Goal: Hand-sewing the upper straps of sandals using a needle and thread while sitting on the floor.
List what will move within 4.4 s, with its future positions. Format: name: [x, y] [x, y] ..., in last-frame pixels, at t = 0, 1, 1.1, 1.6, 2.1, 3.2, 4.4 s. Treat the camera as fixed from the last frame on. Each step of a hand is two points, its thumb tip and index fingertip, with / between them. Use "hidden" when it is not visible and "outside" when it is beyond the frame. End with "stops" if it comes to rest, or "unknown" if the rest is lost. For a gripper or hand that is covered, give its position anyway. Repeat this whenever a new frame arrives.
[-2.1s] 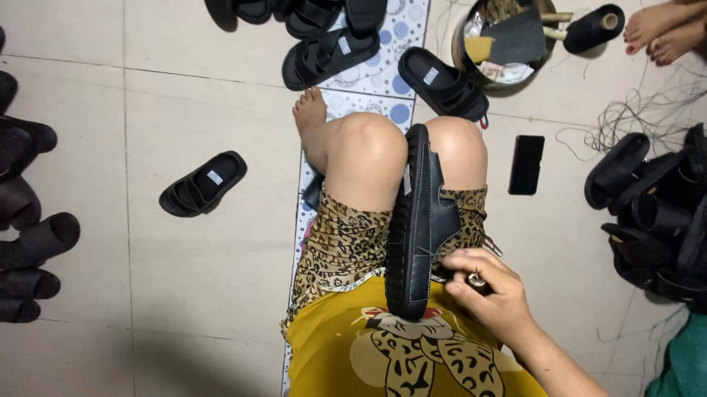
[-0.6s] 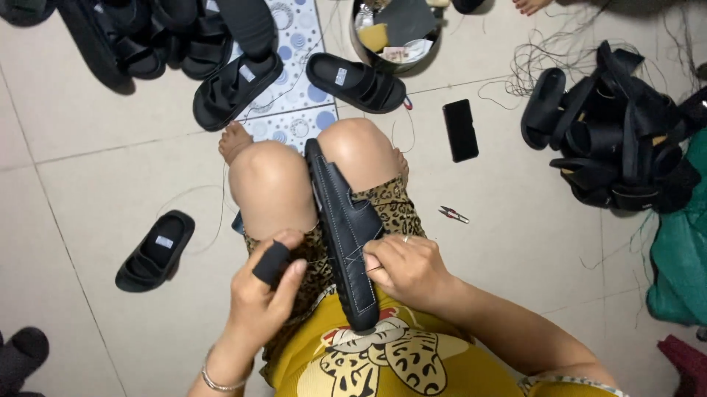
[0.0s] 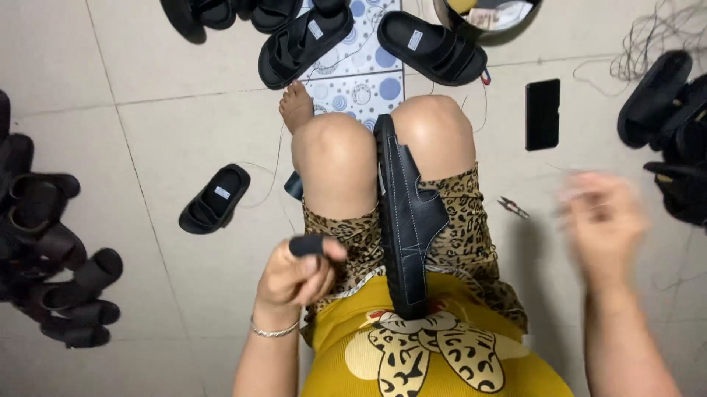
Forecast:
sewing awl with wooden handle: [597, 210] [536, 208] [518, 215] [439, 250] [408, 249] [426, 250] hidden
sewing thread: [407, 254] [358, 248] [356, 244] [388, 252] [388, 252] [388, 252] hidden
left hand: [315, 260]/[342, 250] [197, 185]/[191, 175] [262, 223]/[258, 204] [390, 292]/[374, 210] [394, 283]/[365, 213] [380, 291]/[370, 217] [384, 278]/[386, 254]
right hand: [571, 196]/[577, 187] [522, 211]/[516, 175] [465, 265]/[429, 232] [446, 277]/[412, 253] [406, 260]/[397, 236] [440, 267]/[407, 248] [419, 265]/[421, 244]

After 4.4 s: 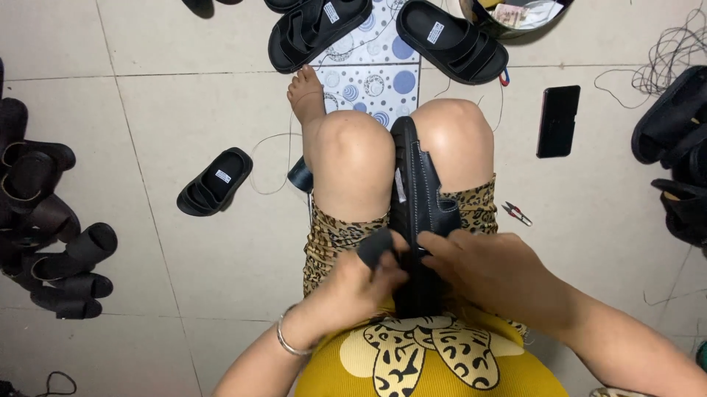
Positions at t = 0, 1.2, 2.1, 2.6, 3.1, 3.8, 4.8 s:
sewing awl with wooden handle: hidden [476, 242] [475, 235] [448, 255] [588, 215] hidden [470, 250]
sewing thread: hidden [429, 262] [438, 239] [398, 257] [417, 239] [435, 244] [438, 262]
left hand: [397, 276]/[403, 252] [416, 280]/[407, 276] [429, 275]/[406, 279] [342, 273]/[356, 274] [365, 256]/[374, 239] [388, 264]/[388, 252] [458, 325]/[437, 321]
right hand: [434, 267]/[439, 245] [446, 242]/[442, 251] [444, 234]/[438, 240] [431, 251]/[423, 246] [602, 168]/[599, 163] outside [438, 258]/[441, 268]

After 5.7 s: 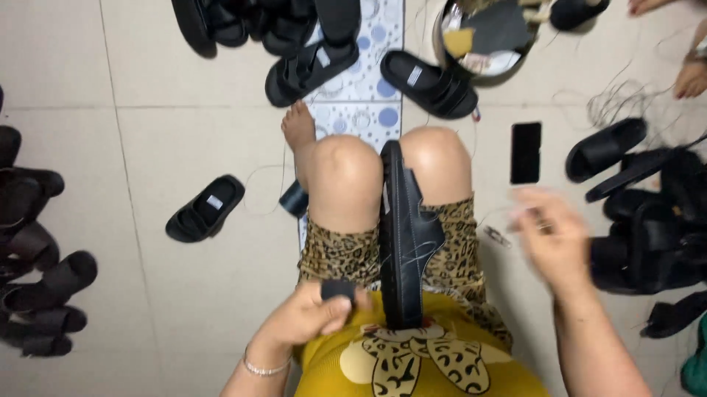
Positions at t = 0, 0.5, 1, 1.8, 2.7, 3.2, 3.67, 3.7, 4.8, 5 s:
black sandal with white stitching: [405, 235] [405, 235] [405, 235] [402, 237] [389, 244] [397, 253] stops
sewing awl with wooden handle: [541, 224] [441, 298] [531, 230] [445, 258] [416, 265] [460, 271] [493, 267] [484, 268] hidden hidden
sewing thread: [398, 262] [376, 262] [373, 257] hidden [383, 263] [387, 269] [418, 263] [419, 262] [390, 292] [373, 287]
left hand: [347, 295]/[363, 301] [299, 168]/[313, 165] [226, 194]/[215, 180] [390, 293]/[386, 216] [370, 266]/[381, 262] [348, 267]/[351, 249] [296, 246]/[293, 229] [295, 243]/[286, 224] [378, 346]/[364, 348] [334, 298]/[343, 304]
right hand: [520, 220]/[519, 199] [458, 325]/[440, 336] [508, 225]/[513, 185] [449, 276]/[417, 249] [415, 272]/[402, 240] [485, 289]/[463, 264] [469, 276]/[474, 266] [458, 277]/[457, 259] [398, 270]/[402, 281] [390, 277]/[375, 276]

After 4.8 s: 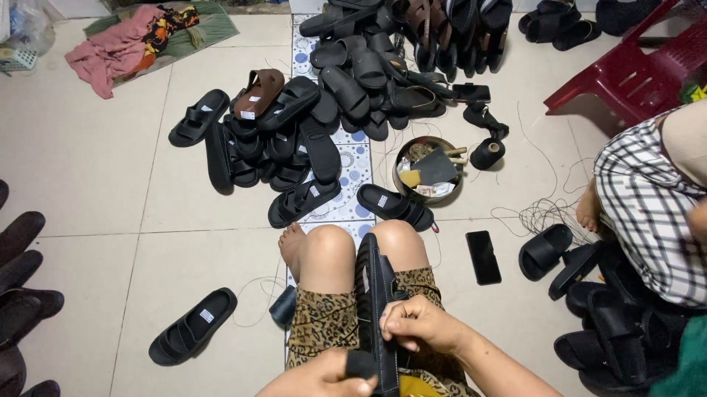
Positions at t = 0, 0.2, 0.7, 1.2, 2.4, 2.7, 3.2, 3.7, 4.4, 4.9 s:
black sandal with white stitching: [376, 303] [376, 303] [376, 303] [376, 303] [388, 319] [386, 319] [379, 315] [381, 314] [381, 316] [376, 311]
sewing awl with wooden handle: hidden hidden hidden [449, 363] [426, 334] [425, 340] [395, 337] [430, 344] [416, 343] hidden
sewing thread: [381, 340] [366, 333] [439, 305] [391, 332] hidden hidden hidden [386, 338] [381, 338] hidden
left hand: [372, 380]/[360, 391] [335, 325]/[342, 336] [350, 364]/[343, 381] [352, 272]/[359, 269] [376, 373]/[369, 286] [374, 374]/[368, 286] [381, 368]/[358, 293] [366, 345]/[368, 325] [375, 362]/[371, 326] [373, 355]/[363, 318]
right hand: [387, 325]/[392, 336] [381, 334]/[368, 336] [532, 262]/[534, 256] [443, 377]/[436, 362] [423, 357]/[397, 333] [427, 363]/[400, 336] [391, 344]/[387, 324] [459, 357]/[437, 324] [417, 362]/[395, 339] [388, 342]/[387, 332]

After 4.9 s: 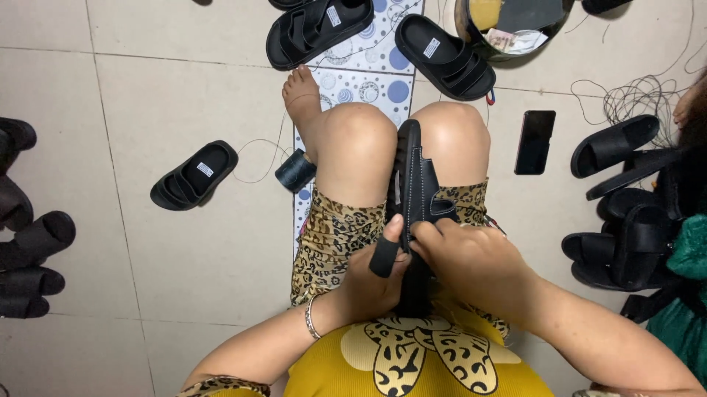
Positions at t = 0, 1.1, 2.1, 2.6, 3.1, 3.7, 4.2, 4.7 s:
sewing awl with wooden handle: hidden [476, 252] [669, 173] [616, 193] [556, 216] [466, 243] [460, 244] [441, 237]
sewing thread: hidden [424, 236] [462, 225] [433, 249] [374, 218] [403, 234] hidden hidden
left hand: [405, 257]/[399, 218] [419, 291]/[410, 290] [361, 268]/[352, 285] [379, 132]/[386, 129] [259, 105]/[259, 99] [402, 269]/[406, 168] [402, 259]/[408, 166] [382, 258]/[385, 231]
right hand: [425, 245]/[425, 233] [450, 257]/[444, 251] [640, 161]/[647, 152] [480, 331]/[467, 327] [535, 212]/[544, 179] [456, 265]/[431, 237] [460, 274]/[428, 228] [435, 246]/[428, 212]

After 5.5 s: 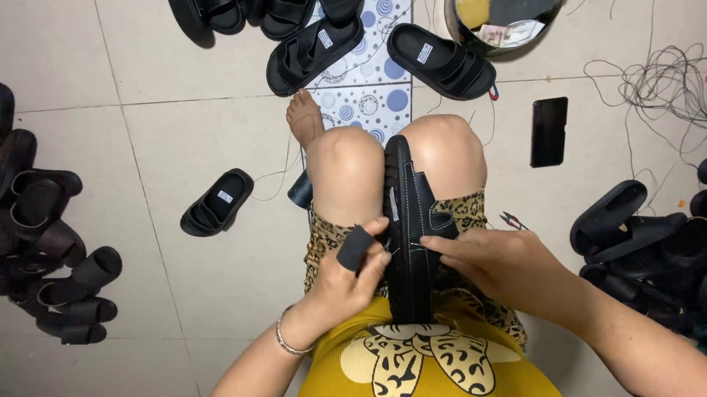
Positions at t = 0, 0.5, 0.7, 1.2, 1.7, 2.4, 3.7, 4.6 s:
sewing awl with wooden handle: [451, 249] [440, 247] [436, 246] [484, 248] [466, 235] [458, 238] [487, 244] hidden
sewing thread: [395, 249] [391, 245] [389, 243] [420, 249] [433, 231] [396, 270] [419, 244] [392, 233]
left hand: [384, 253]/[384, 224] [399, 260]/[386, 220] [395, 250]/[383, 231] [320, 230]/[314, 203] [418, 259]/[414, 264] [362, 320]/[370, 316] [360, 240]/[389, 236] [341, 221]/[330, 164]
right hand: [456, 266]/[431, 242] [416, 246]/[414, 231] [427, 252]/[425, 223] [473, 272]/[451, 241] [442, 242]/[434, 242] [426, 246]/[424, 251] [469, 255]/[466, 213] [481, 252]/[453, 224]

